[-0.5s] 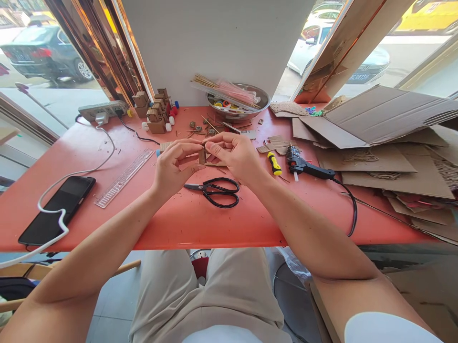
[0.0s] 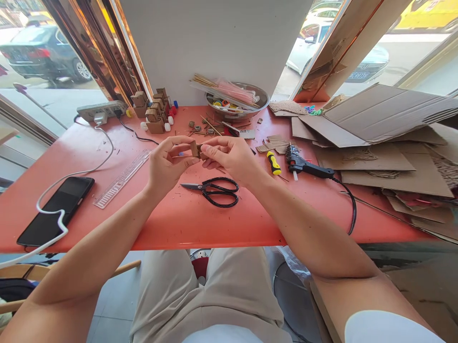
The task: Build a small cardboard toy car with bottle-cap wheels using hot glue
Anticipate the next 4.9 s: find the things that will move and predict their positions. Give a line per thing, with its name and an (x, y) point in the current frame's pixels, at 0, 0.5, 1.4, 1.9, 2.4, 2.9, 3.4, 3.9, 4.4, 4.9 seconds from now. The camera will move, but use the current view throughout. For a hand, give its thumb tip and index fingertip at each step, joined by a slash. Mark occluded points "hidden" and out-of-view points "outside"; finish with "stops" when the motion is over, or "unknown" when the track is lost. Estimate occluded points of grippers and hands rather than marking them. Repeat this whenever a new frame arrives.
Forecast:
left hand: (205, 160)/(191, 144) (209, 167)/(198, 148) (200, 152)/(195, 139) (195, 148)/(196, 144) (193, 146)/(193, 156) (193, 144)/(193, 156) (198, 147)/(197, 155) (198, 148)/(198, 153) (199, 146)/(193, 154) (201, 149)/(196, 150)
right hand: (187, 145)/(196, 151) (189, 146)/(195, 153) (195, 150)/(187, 148) (198, 158)/(184, 139) (191, 162)/(181, 141) (192, 160)/(183, 141) (192, 164)/(183, 147) (196, 165)/(184, 152) (192, 163)/(182, 152) (195, 153)/(186, 143)

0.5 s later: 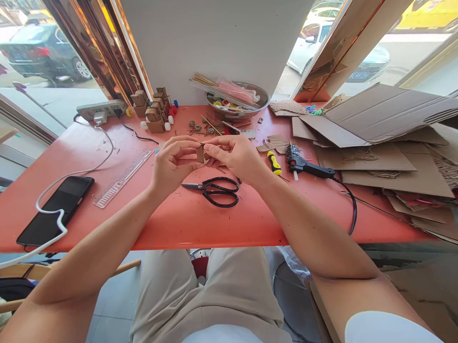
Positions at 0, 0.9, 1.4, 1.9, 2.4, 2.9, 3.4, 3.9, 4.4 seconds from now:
left hand: (209, 166)/(198, 148) (200, 152)/(195, 138) (195, 148)/(196, 144) (193, 146)/(193, 155) (194, 144)/(193, 155) (198, 146)/(197, 154) (198, 148)/(198, 153) (200, 146)/(193, 153) (202, 149)/(196, 149)
right hand: (190, 146)/(195, 153) (195, 150)/(187, 147) (199, 158)/(185, 138) (192, 162)/(181, 140) (192, 159)/(183, 140) (193, 164)/(183, 147) (196, 165)/(185, 151) (192, 163)/(182, 151) (195, 153)/(186, 143)

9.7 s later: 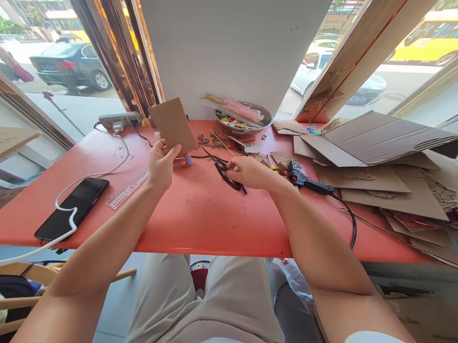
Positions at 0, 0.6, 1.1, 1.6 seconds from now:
black scissors: (222, 169) (212, 167) (206, 177) (208, 176)
left hand: (182, 144)/(171, 142) (183, 143)/(173, 142) (189, 148)/(177, 145) (194, 149)/(182, 146)
right hand: (221, 177)/(232, 179) (191, 166)/(210, 173) (183, 183)/(205, 184) (184, 176)/(203, 181)

